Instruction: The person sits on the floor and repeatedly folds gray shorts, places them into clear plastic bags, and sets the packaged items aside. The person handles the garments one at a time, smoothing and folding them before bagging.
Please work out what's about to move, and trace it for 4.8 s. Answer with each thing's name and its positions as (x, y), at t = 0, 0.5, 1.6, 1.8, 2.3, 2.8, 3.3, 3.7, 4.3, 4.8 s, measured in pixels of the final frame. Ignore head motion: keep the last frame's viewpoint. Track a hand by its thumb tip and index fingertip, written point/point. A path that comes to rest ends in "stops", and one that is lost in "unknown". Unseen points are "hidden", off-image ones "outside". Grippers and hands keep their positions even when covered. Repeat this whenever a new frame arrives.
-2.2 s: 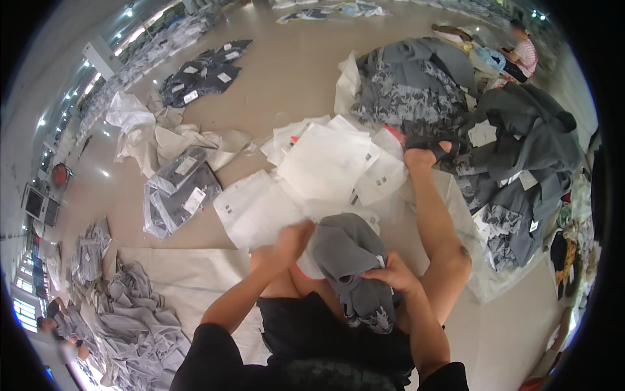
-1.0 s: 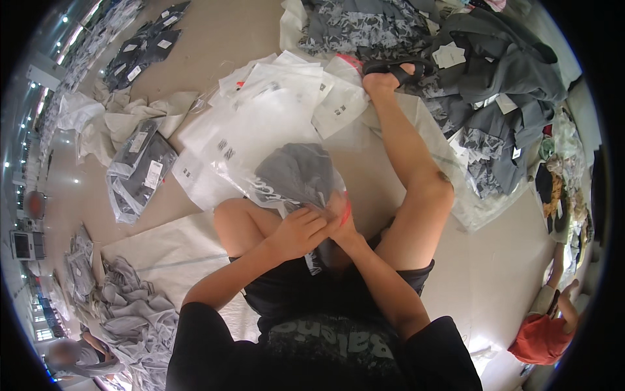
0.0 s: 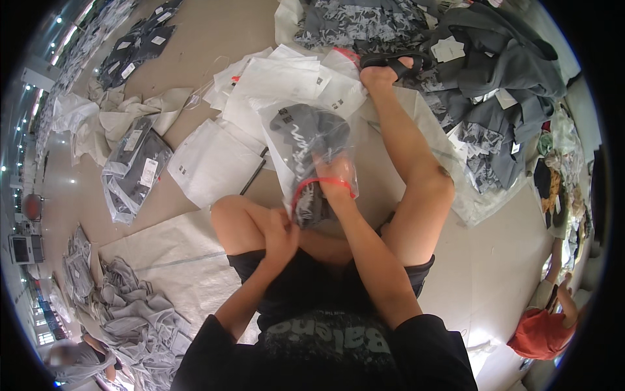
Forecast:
folded gray garment with patterned trim: (314, 156) (301, 118) (302, 133) (313, 134) (296, 130) (283, 139) (264, 153) (287, 151) (310, 150) (319, 160)
plastic bag with red zipper: (308, 147) (301, 125) (304, 137) (315, 139) (296, 135) (285, 167) (291, 184) (308, 180) (308, 157) (319, 164)
left hand: (294, 223)/(285, 207) (299, 191)/(293, 188) (287, 198)/(284, 198) (287, 195)/(284, 195) (262, 178)/(258, 177) (211, 144)/(214, 140) (355, 176)/(355, 166) (281, 149)/(277, 143) (257, 195)/(256, 182) (295, 154)/(276, 153)
right hand: (314, 154)/(332, 159) (298, 126)/(332, 103) (308, 178)/(308, 153) (321, 193)/(317, 175) (352, 159)/(348, 155) (358, 140)/(355, 136) (366, 169)/(363, 163) (376, 168)/(373, 165) (364, 191)/(354, 182) (301, 162)/(311, 135)

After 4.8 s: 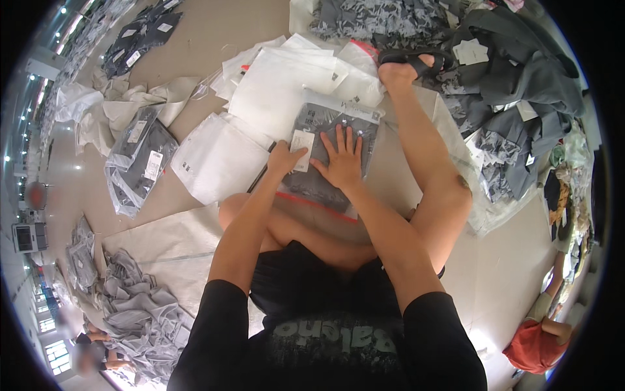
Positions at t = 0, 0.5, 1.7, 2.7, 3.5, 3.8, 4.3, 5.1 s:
folded gray garment with patterned trim: (330, 156) (279, 119) (143, 118) stops
plastic bag with red zipper: (329, 161) (278, 121) (143, 118) stops
gray garment with patterned cuffs: (518, 66) (518, 66) (518, 66) outside (285, 158) (282, 152) (256, 241) (279, 243)
white plastic bag with black zipper: (220, 159) (220, 159) (278, 151) (249, 134) stops
left hand: (305, 150)/(285, 148) (242, 111)/(239, 120) (270, 169)/(267, 167) (316, 154)/(313, 130) (230, 188)/(222, 181) (238, 175)/(235, 167) (202, 164)/(197, 143) (218, 245)/(216, 243)
right hand: (312, 160)/(323, 132) (329, 148)/(330, 137) (313, 195)/(310, 179) unknown

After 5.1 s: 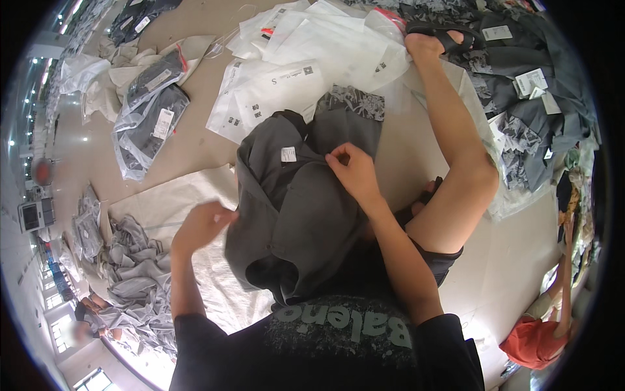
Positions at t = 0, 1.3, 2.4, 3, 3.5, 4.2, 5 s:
gray garment with patterned cuffs: (298, 205) (308, 200) (301, 193) (313, 187) (326, 200) stops
left hand: (232, 206)/(230, 204) (279, 131)/(282, 113) (272, 127)/(273, 123) (290, 130)/(286, 125) (295, 134)/(292, 129) (314, 149)/(310, 142) (313, 154)/(313, 151)
right hand: (330, 156)/(335, 155) (319, 141)/(315, 136) (322, 140)/(318, 137) (314, 134)/(316, 128) (323, 158)/(327, 154) stops

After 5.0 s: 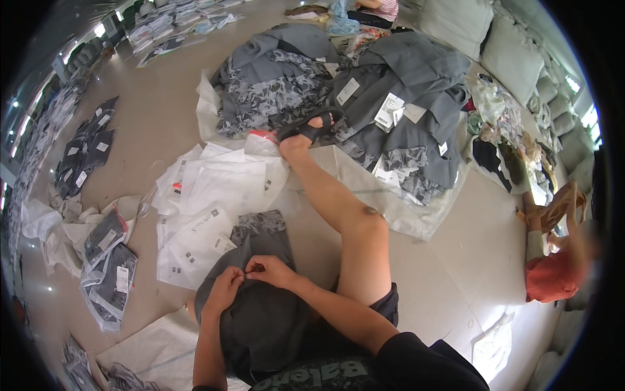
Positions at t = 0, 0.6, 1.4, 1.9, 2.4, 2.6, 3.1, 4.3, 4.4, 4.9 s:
right hand: (249, 275)/(250, 271) (255, 280)/(253, 278) (254, 280)/(252, 276) (253, 282)/(253, 279) (255, 282)/(258, 280) (257, 281)/(258, 279) (257, 285)/(260, 280) (257, 284)/(261, 280) (257, 284)/(260, 280) (254, 278)/(255, 274)

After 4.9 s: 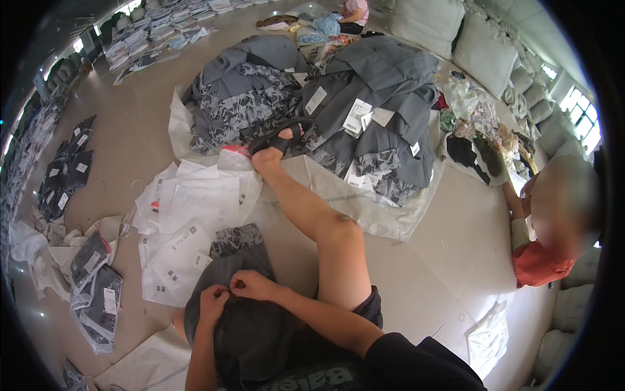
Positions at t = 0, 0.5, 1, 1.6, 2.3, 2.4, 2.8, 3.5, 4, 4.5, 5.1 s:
gray garment with patterned cuffs: (246, 318) (244, 318) (247, 318) (250, 319) (247, 318) (249, 318) (235, 314) (237, 314) (237, 318) (225, 304) (211, 307)
left hand: (227, 294)/(228, 291) (224, 292)/(223, 290) (230, 295)/(227, 294) (234, 300)/(231, 297) (225, 295)/(226, 294) (228, 296)/(227, 296) (188, 259)/(186, 261) (199, 305)/(194, 306) (203, 306)/(197, 304) (256, 378)/(244, 370) (175, 317)/(165, 308)
right hand: (235, 292)/(236, 289) (229, 284)/(227, 285) (233, 288)/(232, 288) (235, 292)/(236, 291) (230, 291)/(229, 290) (233, 289)/(231, 290) (238, 265)/(235, 262) (224, 296)/(225, 295) (225, 303)/(222, 301) (267, 349)/(251, 353) (241, 267)/(226, 261)

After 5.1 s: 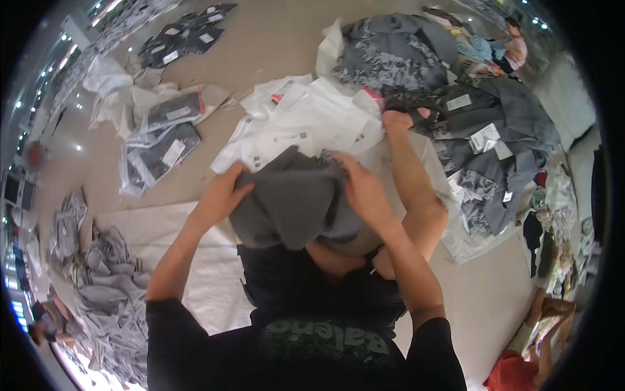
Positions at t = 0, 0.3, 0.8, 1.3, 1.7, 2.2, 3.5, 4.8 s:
gray garment with patterned cuffs: (293, 200) (299, 202) (303, 70) (320, 44) (316, 135) (327, 100) (367, 121) (326, 145)
left hand: (249, 191)/(243, 178) (250, 196)/(244, 194) (142, 39)/(166, 30) (179, 9)/(176, 20) (221, 104)/(208, 108) (245, 33)/(235, 43) (363, 0)/outside (327, 157)/(330, 143)
right hand: (345, 182)/(337, 169) (352, 170)/(352, 164) outside (452, 12)/(438, 3) (412, 80)/(407, 85) (425, 24)/(417, 31) (418, 63)/(394, 47) (355, 139)/(352, 132)

